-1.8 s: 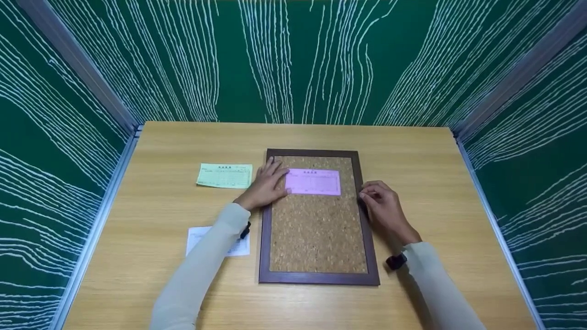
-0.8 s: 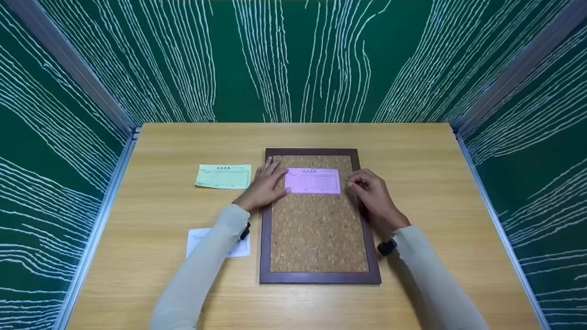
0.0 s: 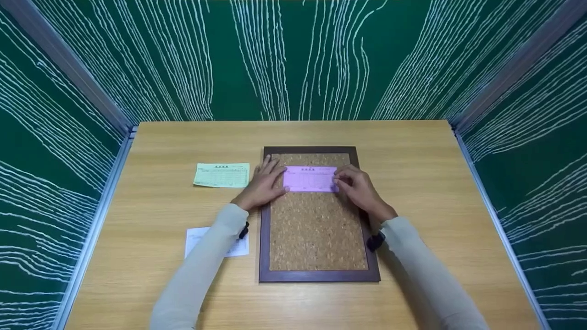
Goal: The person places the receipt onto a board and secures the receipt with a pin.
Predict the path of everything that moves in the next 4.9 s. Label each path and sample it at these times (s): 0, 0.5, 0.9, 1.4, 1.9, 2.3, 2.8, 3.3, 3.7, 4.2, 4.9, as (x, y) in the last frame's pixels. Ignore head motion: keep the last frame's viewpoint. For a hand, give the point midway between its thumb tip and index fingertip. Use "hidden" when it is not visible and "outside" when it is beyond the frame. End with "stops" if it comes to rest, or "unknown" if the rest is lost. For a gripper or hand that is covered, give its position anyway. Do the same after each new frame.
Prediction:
right hand: (345, 179) (338, 180) (337, 178) (333, 173) (329, 169) (327, 167) stops

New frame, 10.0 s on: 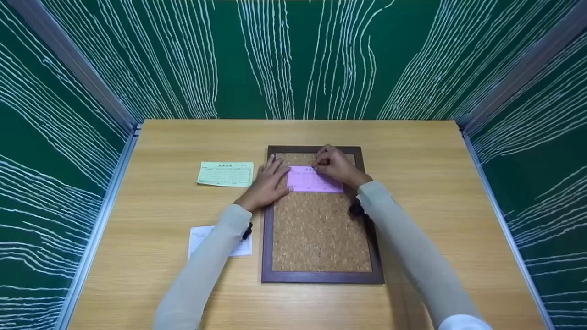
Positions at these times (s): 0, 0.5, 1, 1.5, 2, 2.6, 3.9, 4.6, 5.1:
right hand: (326, 167) (325, 167) (326, 167) (325, 166) (327, 166) (330, 167) (350, 164) (363, 169) (370, 173)

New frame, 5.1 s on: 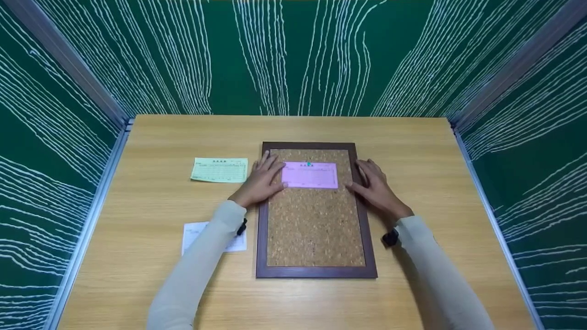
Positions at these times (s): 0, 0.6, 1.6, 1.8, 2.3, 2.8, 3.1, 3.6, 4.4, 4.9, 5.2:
left hand: (299, 172) (298, 171) (296, 171) (293, 170) (286, 172) (277, 174) (272, 178) (265, 184) (250, 191) (243, 196) (238, 199)

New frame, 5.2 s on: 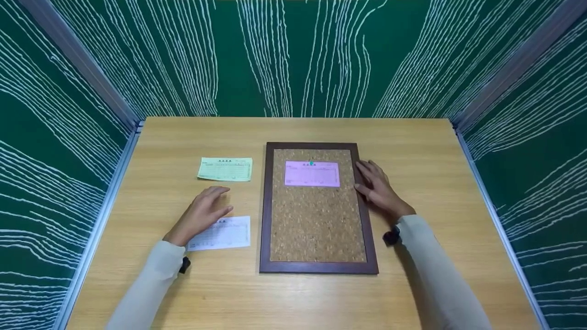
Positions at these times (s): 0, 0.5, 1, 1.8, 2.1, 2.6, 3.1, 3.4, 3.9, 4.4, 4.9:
left hand: (243, 196) (236, 203) (229, 209) (217, 215) (212, 217) (209, 220) (208, 221) (207, 221) (206, 223) (201, 220) (199, 213)

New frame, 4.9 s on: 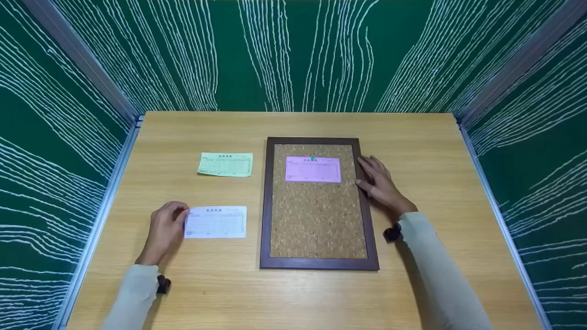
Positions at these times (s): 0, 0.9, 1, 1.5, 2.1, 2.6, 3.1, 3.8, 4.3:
white paper receipt: (216, 222) (216, 215) (216, 214) (214, 209) (213, 200) (216, 199) (221, 198) (226, 195) (230, 191)
left hand: (200, 209) (197, 204) (198, 203) (195, 199) (194, 192) (197, 190) (201, 188) (206, 185) (211, 182)

